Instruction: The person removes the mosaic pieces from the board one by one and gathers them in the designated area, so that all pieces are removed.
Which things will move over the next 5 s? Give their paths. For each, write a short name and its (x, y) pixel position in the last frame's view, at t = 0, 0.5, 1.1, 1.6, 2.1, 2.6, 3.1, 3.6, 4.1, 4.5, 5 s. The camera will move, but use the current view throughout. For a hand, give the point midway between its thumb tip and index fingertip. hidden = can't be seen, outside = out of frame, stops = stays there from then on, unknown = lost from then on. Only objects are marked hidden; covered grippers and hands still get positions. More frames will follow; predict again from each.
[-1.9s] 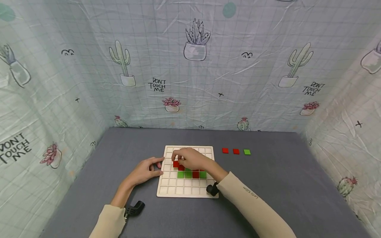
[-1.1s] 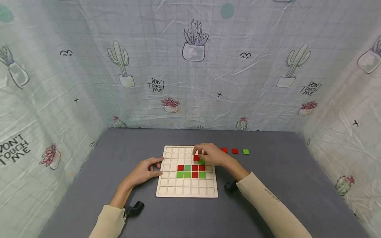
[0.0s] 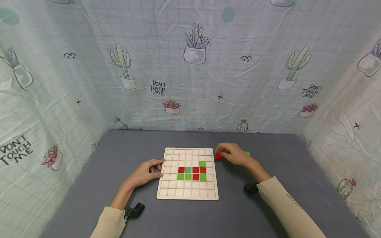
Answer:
red square mosaic tile: (218, 156) (229, 154) (243, 152) (254, 152) (259, 154) stops
right hand: (217, 154) (228, 152) (242, 149) (253, 149) (258, 151) (257, 152) (256, 154) (257, 154) (256, 155) (256, 154) (254, 149)

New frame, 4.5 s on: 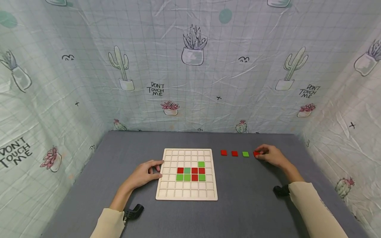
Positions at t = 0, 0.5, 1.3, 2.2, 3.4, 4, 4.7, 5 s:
right hand: (255, 154) (252, 149) (231, 147) (209, 150) (184, 160) (178, 168) stops

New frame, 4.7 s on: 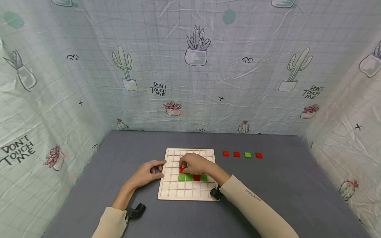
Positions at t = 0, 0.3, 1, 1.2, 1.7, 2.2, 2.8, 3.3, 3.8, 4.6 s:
red square mosaic tile: (182, 170) (182, 170) (182, 170) (182, 170) (182, 170) (186, 166) (201, 161) (213, 159) (223, 162) (228, 163)
right hand: (180, 172) (180, 170) (181, 168) (180, 168) (180, 168) (184, 164) (199, 159) (212, 158) (222, 160) (227, 162)

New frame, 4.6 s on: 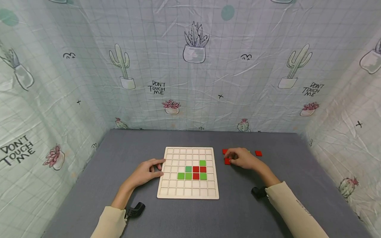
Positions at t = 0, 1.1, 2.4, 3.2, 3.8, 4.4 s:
right hand: (226, 160) (226, 161) (206, 160) (183, 169) (178, 177) (178, 178)

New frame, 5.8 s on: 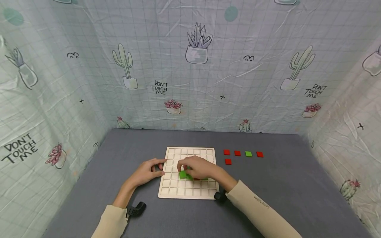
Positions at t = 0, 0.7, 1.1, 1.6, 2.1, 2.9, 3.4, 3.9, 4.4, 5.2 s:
light green square mosaic tile: (183, 175) (202, 165) (220, 160) (237, 161) (241, 162) stops
right hand: (182, 172) (201, 163) (219, 158) (236, 159) (241, 160) (239, 161) stops

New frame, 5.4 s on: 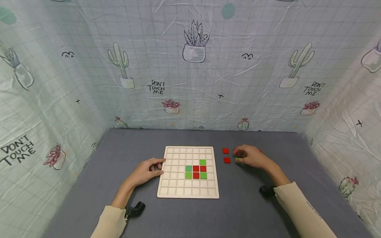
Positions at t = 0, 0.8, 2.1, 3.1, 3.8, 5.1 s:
dark green square mosaic tile: (189, 168) (189, 168) (189, 168) (188, 169) (188, 169) (203, 162)
right hand: (234, 159) (203, 159) (186, 170) (186, 167) (186, 167) (201, 161)

